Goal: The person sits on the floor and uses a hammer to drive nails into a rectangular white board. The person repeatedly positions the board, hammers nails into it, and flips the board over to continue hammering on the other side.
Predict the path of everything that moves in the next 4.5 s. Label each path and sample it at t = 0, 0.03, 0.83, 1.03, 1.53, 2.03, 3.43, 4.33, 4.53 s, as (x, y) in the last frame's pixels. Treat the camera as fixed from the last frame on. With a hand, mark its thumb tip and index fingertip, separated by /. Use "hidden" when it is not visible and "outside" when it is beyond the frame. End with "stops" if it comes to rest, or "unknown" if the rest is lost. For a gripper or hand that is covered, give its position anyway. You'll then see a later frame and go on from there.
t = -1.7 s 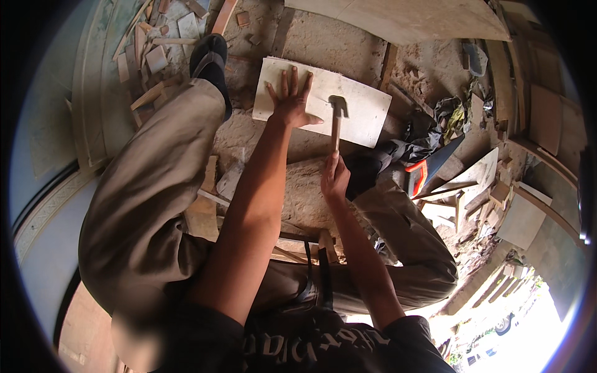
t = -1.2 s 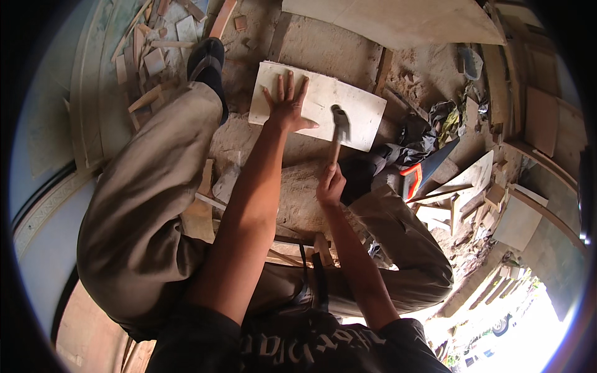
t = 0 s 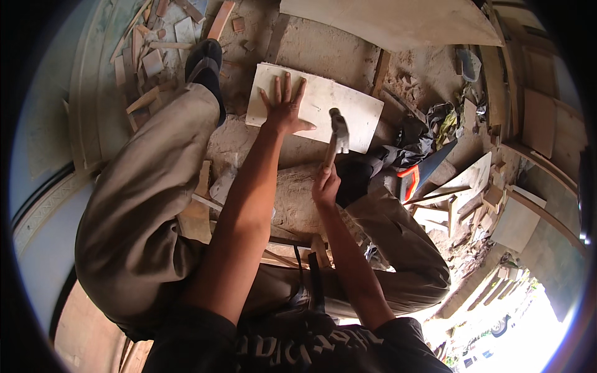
claw hammer with wooden handle: (334, 144) (331, 143) (338, 139) (339, 136) (330, 131) (321, 132) (349, 137) (325, 129) (337, 132)
right hand: (326, 164)/(320, 170) (324, 163)/(319, 170) (327, 158)/(323, 165) (328, 158)/(323, 165) (323, 156)/(320, 166) (320, 158)/(320, 165) (337, 156)/(329, 167) (325, 153)/(320, 163) (328, 152)/(323, 162)

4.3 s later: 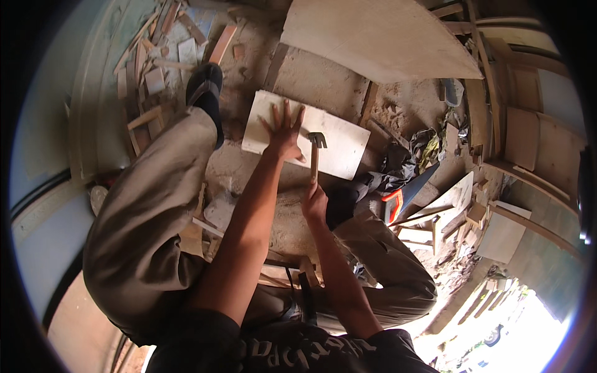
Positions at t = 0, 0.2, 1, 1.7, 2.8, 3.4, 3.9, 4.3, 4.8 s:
claw hammer with wooden handle: (315, 159) (326, 162) (322, 161) (342, 173) (402, 219) (400, 210) (406, 208) (408, 210) (390, 196)
right hand: (315, 181)/(310, 190) (317, 181)/(313, 190) (315, 183)/(312, 192) (334, 183)/(329, 202) (397, 233)/(395, 231) (393, 225)/(391, 228) (399, 228)/(395, 224) (401, 222)/(398, 222) (384, 216)/(385, 214)

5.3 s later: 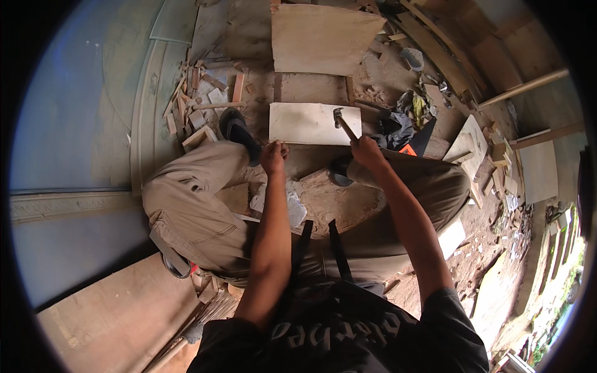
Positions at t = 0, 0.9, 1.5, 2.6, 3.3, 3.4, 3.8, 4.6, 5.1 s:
claw hammer with wooden handle: (346, 128) (330, 133) (350, 124) (367, 151) (376, 150) (367, 146) (369, 144) (412, 125) (393, 34)
wooden chair with white backrest board: (314, 124) (314, 124) (314, 124) (314, 124) (314, 124) (314, 124) (309, 128) (323, 91) (323, 40)
small metal nail: hidden (305, 166) (302, 143) hidden hidden hidden hidden hidden hidden
left hand: (279, 141)/(280, 141) (304, 164)/(301, 155) (303, 142)/(303, 140) (280, 143)/(280, 143) (285, 154)/(286, 152) (295, 149)/(291, 147) (291, 149)/(291, 158) (296, 98)/(296, 111) (296, 34)/(301, 45)
right hand: (353, 143)/(358, 147) (334, 151)/(341, 147) (346, 136)/(348, 142) (362, 151)/(363, 161) (362, 150)/(362, 162) (358, 151)/(359, 163) (359, 149)/(360, 160) (394, 136)/(392, 144) (390, 56)/(400, 54)

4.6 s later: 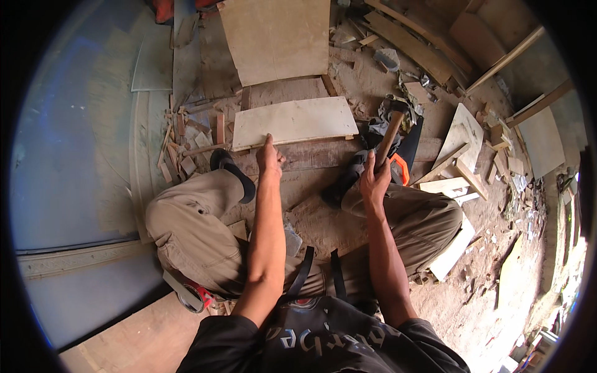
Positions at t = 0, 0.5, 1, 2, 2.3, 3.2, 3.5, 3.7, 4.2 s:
claw hammer with wooden handle: (388, 137) (343, 47) (312, 5) (309, 5) outside outside outside outside (312, 0)
wooden chair with white backrest board: (294, 121) (276, 71) (263, 39) (259, 33) (256, 4) outside outside outside outside
left hand: (269, 134)/(270, 148) (249, 74)/(257, 83) (240, 40)/(243, 55) (225, 45)/(210, 51) (206, 19)/(190, 22) (191, 43)/(198, 34) (202, 56)/(204, 49) (198, 51)/(198, 41) (163, 69)/(170, 61)
right hand: (370, 154)/(371, 161) (346, 73)/(355, 67) (330, 31)/(338, 24) (337, 28)/(344, 19) outside outside outside outside outside

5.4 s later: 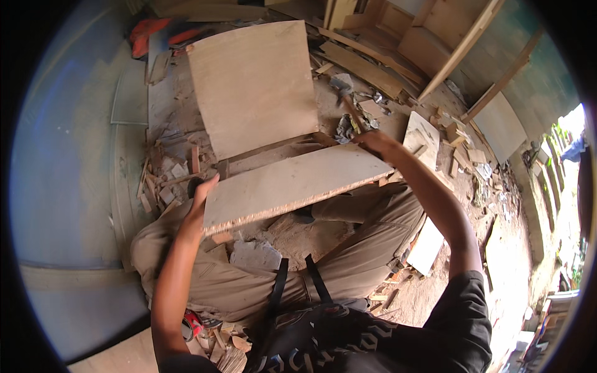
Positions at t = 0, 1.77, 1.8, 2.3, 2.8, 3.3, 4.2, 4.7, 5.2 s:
claw hammer with wooden handle: (354, 112) (307, 129) (308, 133) (305, 142) (326, 144) (315, 161) (314, 185) (329, 180) (324, 178)
wooden chair with white backrest board: (294, 183) (266, 180) (267, 183) stops
small metal nail: hidden hidden hidden hidden hidden (250, 188) (274, 197) (280, 184) (280, 188)
left hand: (215, 181)/(229, 182) (228, 167)/(227, 177) (230, 168)/(228, 178) (205, 170)/(205, 175) (232, 175)/(231, 171) (257, 184)/(254, 180) (276, 196)/(275, 197) (284, 181)/(282, 182) (282, 184)/(281, 183)
right hand: (357, 136)/(357, 144) (300, 148)/(307, 154) (301, 150)/(308, 156) (301, 156)/(307, 162) (325, 161)/(328, 163) (319, 177)/(327, 180) (313, 194)/(317, 208) (329, 185)/(329, 201) (328, 186)/(326, 204)

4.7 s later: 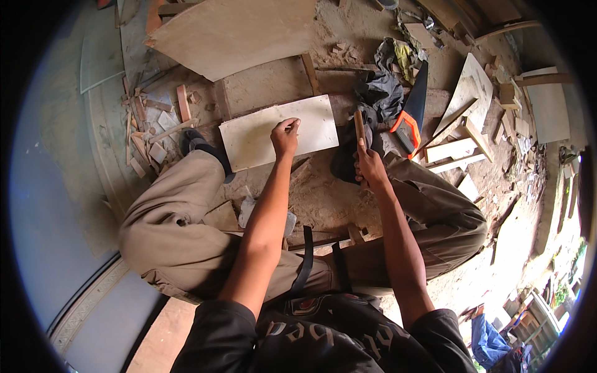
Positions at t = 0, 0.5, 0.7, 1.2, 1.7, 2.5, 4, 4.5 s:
claw hammer with wooden handle: (360, 131) (355, 133) (354, 143) (346, 145) (354, 146) (344, 148) (318, 139) (318, 139)
small metal nail: (293, 125) (293, 131) (287, 126) (279, 132) (286, 131) (302, 127) stops
left hand: (298, 122)/(296, 122) (296, 126)/(295, 125) (287, 124)/(286, 125) (281, 129)/(279, 128) (289, 127)/(286, 126) (304, 128)/(302, 126) stops
right hand: (360, 140)/(356, 158) (359, 148)/(354, 167) (358, 155)/(352, 173) (352, 155)/(347, 176) (357, 155)/(353, 175) (346, 160)/(346, 181) (324, 157)/(331, 169) (325, 162)/(332, 168)

